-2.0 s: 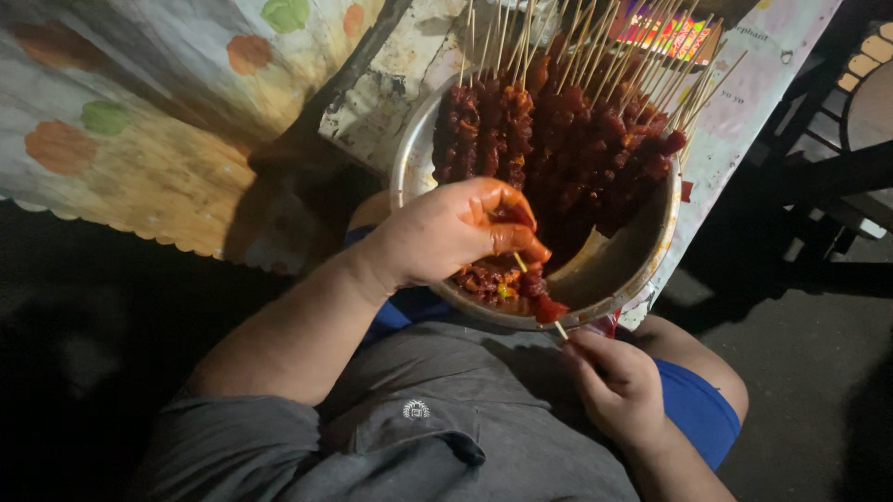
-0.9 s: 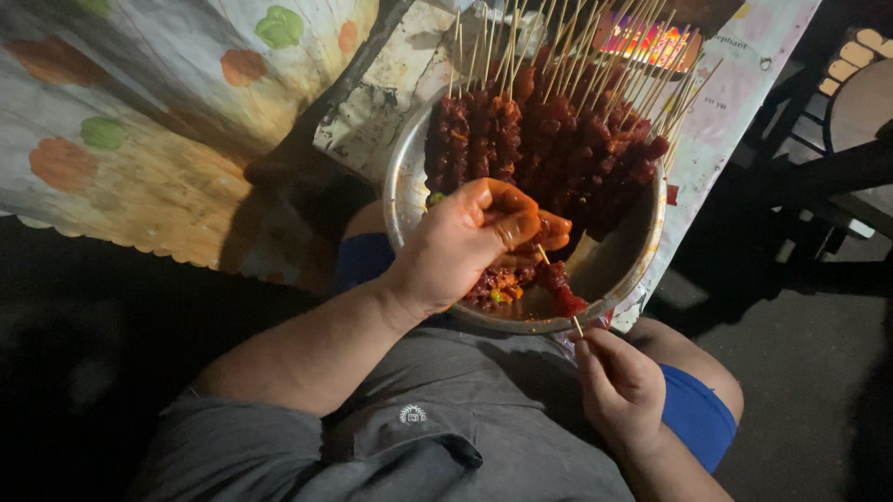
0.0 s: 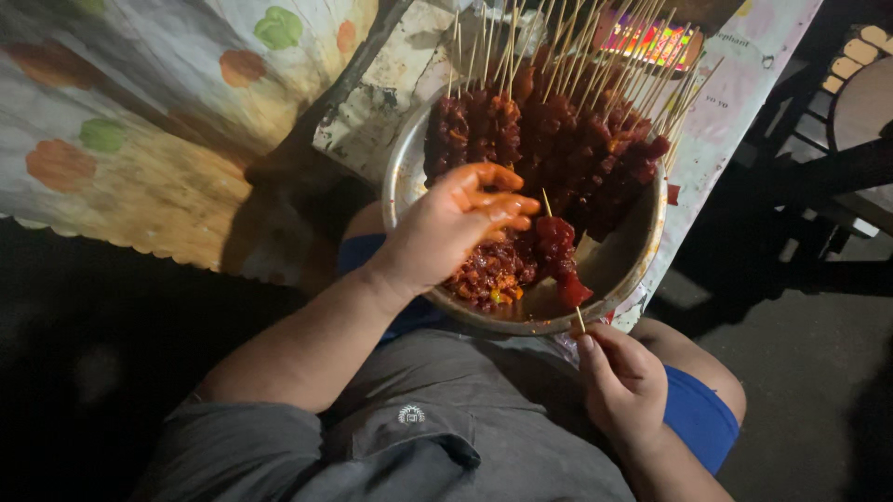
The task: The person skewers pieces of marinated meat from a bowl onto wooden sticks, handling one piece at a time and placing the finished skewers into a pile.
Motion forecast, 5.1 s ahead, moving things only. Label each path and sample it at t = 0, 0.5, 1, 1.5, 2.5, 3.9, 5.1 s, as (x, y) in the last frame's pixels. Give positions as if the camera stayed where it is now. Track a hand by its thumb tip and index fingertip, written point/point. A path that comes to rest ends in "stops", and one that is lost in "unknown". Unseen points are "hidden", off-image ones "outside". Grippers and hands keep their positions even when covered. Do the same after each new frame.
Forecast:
marinated meat piece: (554, 233) (556, 230) (556, 232) (560, 231) (548, 232) (534, 241) hidden
left hand: (506, 207)/(515, 191) (473, 236)/(478, 230) (469, 257)/(472, 257) (500, 254)/(506, 245) (494, 188)/(506, 168) (497, 184)/(499, 162) (494, 176)/(506, 170)

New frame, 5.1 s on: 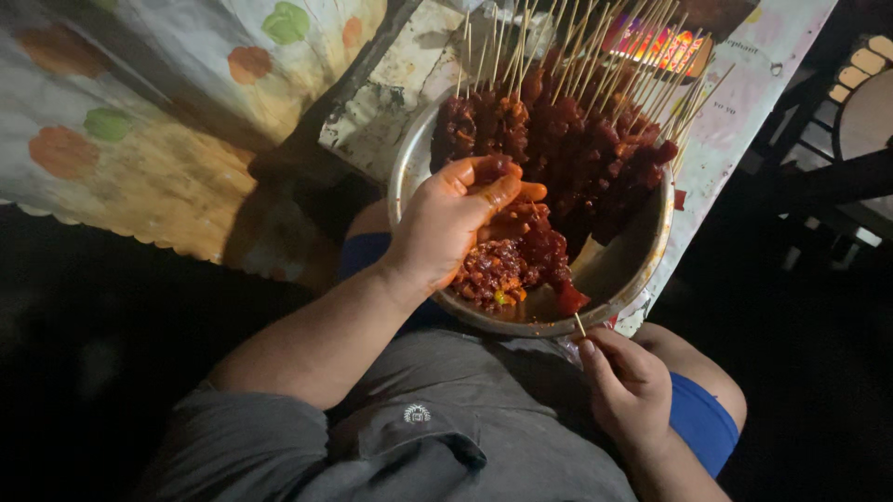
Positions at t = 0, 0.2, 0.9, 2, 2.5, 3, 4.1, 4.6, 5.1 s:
wooden skewer with red meat: (555, 265) (550, 267) (552, 265) (551, 262) (554, 266) (553, 264) (567, 269) (565, 246) (557, 248)
marinated meat piece: (495, 170) (494, 167) (508, 187) (515, 189) (525, 198) (536, 221) (557, 229) (555, 190) (546, 195)
left hand: (505, 175)/(516, 170) (506, 171)/(520, 168) (523, 187)/(540, 193) (524, 194)/(533, 190) (533, 207)/(542, 198) (521, 195)/(532, 187) (548, 226)/(553, 222) (582, 274)/(594, 269) (573, 274)/(583, 285)
right hand: (586, 349)/(583, 334) (581, 349)/(578, 336) (581, 349)/(575, 335) (583, 350)/(580, 334) (583, 347)/(581, 333) (584, 348)/(582, 333) (583, 355)/(578, 342) (580, 340)/(574, 330) (568, 346)/(570, 332)

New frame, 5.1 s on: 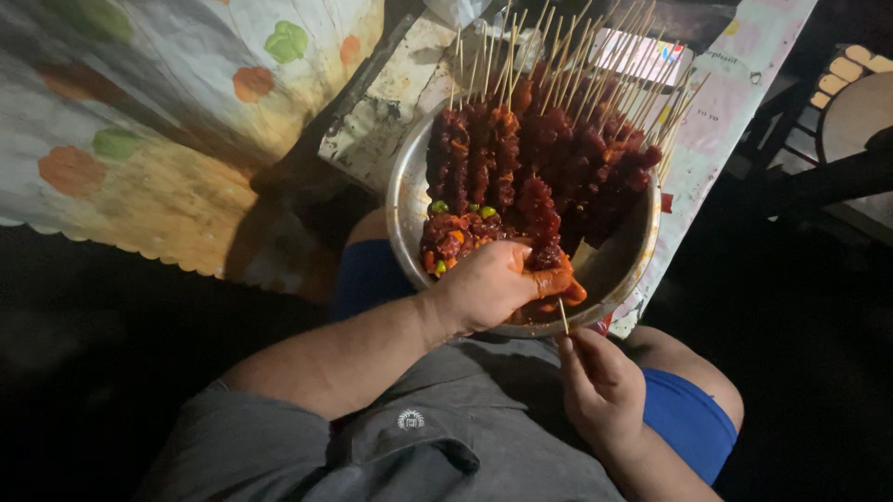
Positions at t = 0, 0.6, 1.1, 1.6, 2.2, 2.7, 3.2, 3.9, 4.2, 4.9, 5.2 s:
wooden skewer with red meat: (548, 251) (551, 249) (555, 251) (551, 260) (546, 268) (551, 267) (570, 255) (574, 258) (548, 264) (532, 278) (537, 275)
marinated meat piece: (537, 201) (536, 198) (539, 198) (529, 205) (531, 221) (547, 220) (560, 218) (564, 221) (535, 235) (520, 249) (524, 247)
marinated meat piece: hidden hidden hidden hidden hidden hidden hidden (496, 229) (491, 177) (496, 183) (506, 195)
left hand: (564, 275)/(574, 285) (554, 240)/(573, 246) (558, 246)/(577, 243) (547, 230)/(563, 232) (520, 199)/(548, 207) (541, 236)/(555, 208) (479, 270)/(489, 269) (498, 220)/(505, 216) (480, 175)/(501, 174) (500, 185)/(511, 180) (502, 188)/(517, 186)
right hand: (562, 346)/(563, 333) (573, 342)/(570, 333) (573, 346)/(569, 340) (568, 349)/(566, 343) (571, 357)/(569, 343) (577, 353)/(573, 343) (589, 346)/(586, 332) (592, 350)/(585, 337) (579, 355)/(575, 342) (570, 358)/(567, 343) (572, 357)/(568, 342)

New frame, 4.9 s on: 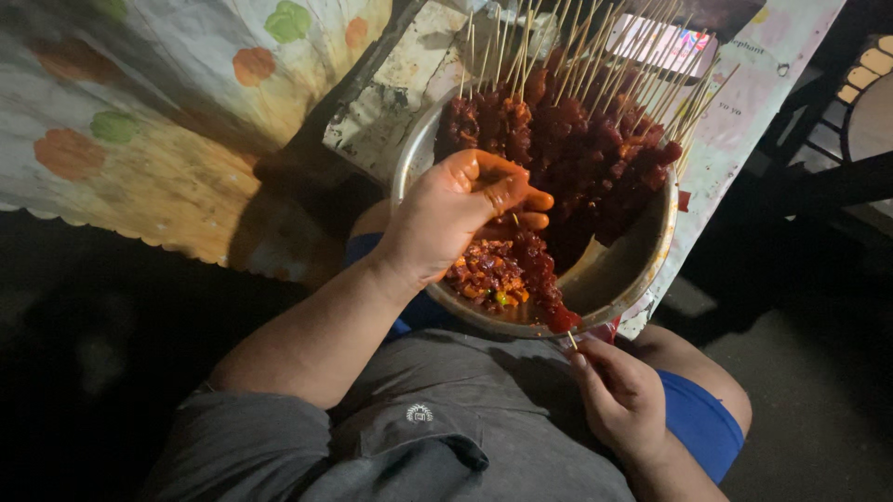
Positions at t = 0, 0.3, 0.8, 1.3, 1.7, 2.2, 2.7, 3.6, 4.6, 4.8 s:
wooden skewer with red meat: (540, 278) (546, 275) (554, 279) (550, 273) (560, 258) (554, 244) (546, 242) (547, 250) (636, 187) (636, 187)
marinated meat piece: (508, 181) (518, 195) (539, 213) (536, 224) (545, 199) (540, 181) (528, 182) (525, 186) hidden hidden
left hand: (512, 183)/(523, 178) (515, 187)/(530, 185) (535, 210)/(551, 207) (526, 210)/(528, 202) (558, 247)/(567, 215) (582, 284)/(585, 274) (573, 291)/(579, 280) (562, 242)/(576, 245) (491, 260)/(489, 224) (484, 262)/(487, 226)
right hand: (578, 362)/(575, 345) (580, 361)/(576, 345) (579, 361)/(579, 345) (580, 362)/(578, 347) (584, 354)/(578, 345) (580, 348)/(576, 340) (581, 348)/(572, 343) (574, 352)/(576, 340) (708, 183)/(692, 174) (681, 135)/(677, 118)

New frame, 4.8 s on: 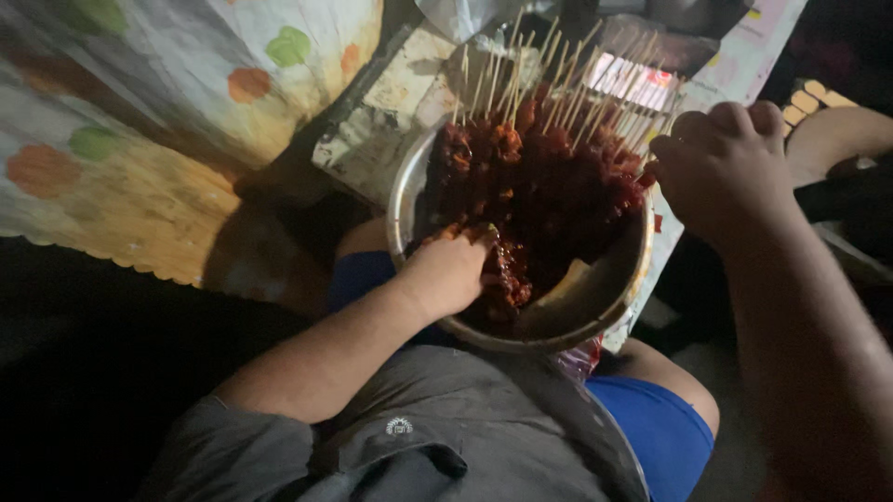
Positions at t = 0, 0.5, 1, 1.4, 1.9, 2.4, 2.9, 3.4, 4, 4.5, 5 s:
bare wooden skewer: hidden hidden hidden hidden hidden hidden hidden hidden (794, 252) (657, 286) (645, 284)
left hand: (480, 279)/(482, 244) (495, 279)/(488, 245) (497, 281)/(488, 250) (498, 279)/(489, 249) (500, 281)/(489, 250) (501, 280)/(490, 253) (501, 281)/(491, 251) (500, 281)/(493, 246) (497, 283)/(480, 230) (482, 271)/(488, 238) (492, 279)/(491, 239)
right hand: (663, 164)/(660, 149) (697, 356)/(707, 363) (710, 372)/(724, 391) (714, 374)/(719, 392) (714, 376)/(716, 405) (698, 327)/(708, 329) (643, 191)/(663, 207) (685, 166)/(680, 174) (750, 301)/(745, 285) (649, 367)/(635, 342) (640, 366)/(626, 343)

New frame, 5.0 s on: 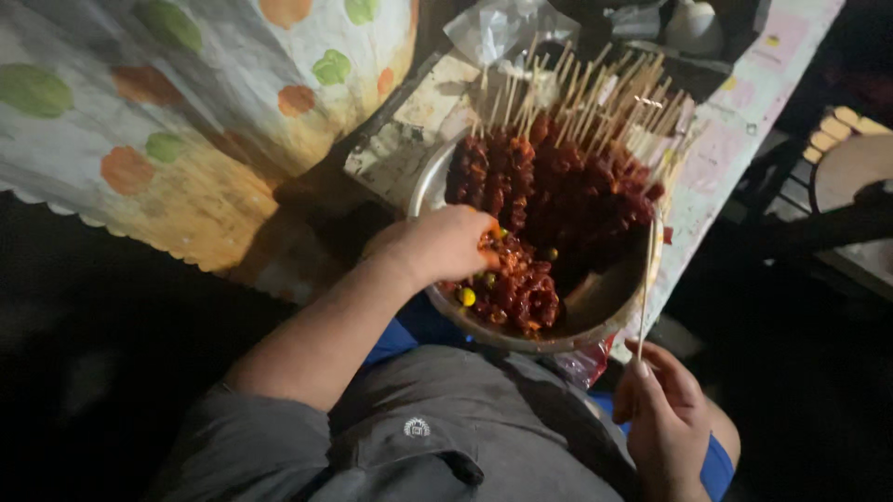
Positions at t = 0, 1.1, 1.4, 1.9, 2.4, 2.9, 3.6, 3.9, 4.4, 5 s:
bare wooden skewer: (646, 287) (636, 287) (630, 286) (628, 285) (633, 285) (621, 285) (595, 285) (598, 282) (595, 289) (581, 293)
left hand: (498, 276)/(500, 241) (450, 232)/(457, 231) (456, 265)/(461, 260) (474, 301)/(489, 258) (529, 301)/(551, 260) (492, 272)/(501, 269) (510, 279)/(514, 274) (513, 262)/(514, 256) (519, 271)/(519, 260) (519, 255)/(525, 248)
right hand: (639, 366)/(627, 345) (634, 362)/(623, 339) (632, 362)/(621, 339) (630, 364)/(621, 341) (631, 361)/(620, 340) (619, 350)/(610, 339) (608, 355)/(592, 350) (610, 352)/(595, 346) (607, 360)/(593, 352) (597, 366)/(584, 357)

